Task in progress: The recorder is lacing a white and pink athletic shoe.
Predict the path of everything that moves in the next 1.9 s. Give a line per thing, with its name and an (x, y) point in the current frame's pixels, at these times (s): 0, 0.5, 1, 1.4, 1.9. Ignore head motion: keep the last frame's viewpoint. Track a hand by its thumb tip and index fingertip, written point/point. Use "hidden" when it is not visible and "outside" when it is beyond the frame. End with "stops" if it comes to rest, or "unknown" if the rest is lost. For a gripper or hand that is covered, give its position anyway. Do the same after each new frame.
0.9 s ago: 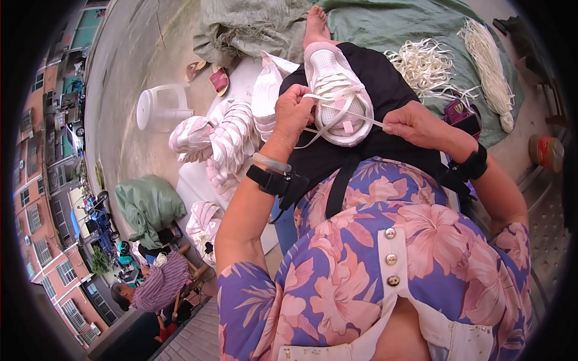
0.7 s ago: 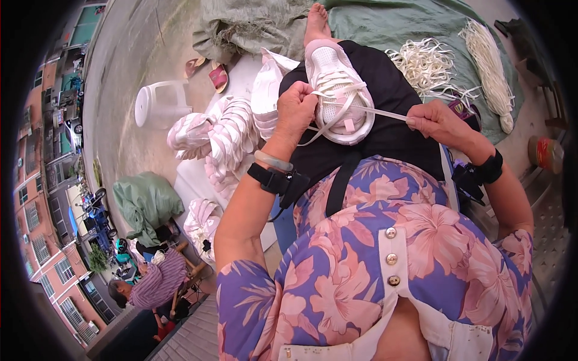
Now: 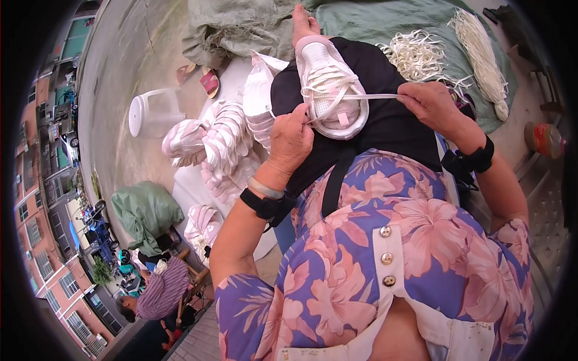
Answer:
white shoelace: (338, 97) (325, 93) (323, 88) (319, 89) (325, 116)
left hand: (308, 126)/(307, 104) (350, 165)/(362, 156) (342, 168)/(352, 159) (341, 167)/(350, 159) (326, 163)/(334, 157)
right hand: (402, 99)/(402, 94) (342, 107)/(338, 96) (329, 100)/(327, 97) (333, 100)/(330, 96) (313, 95)/(307, 92)

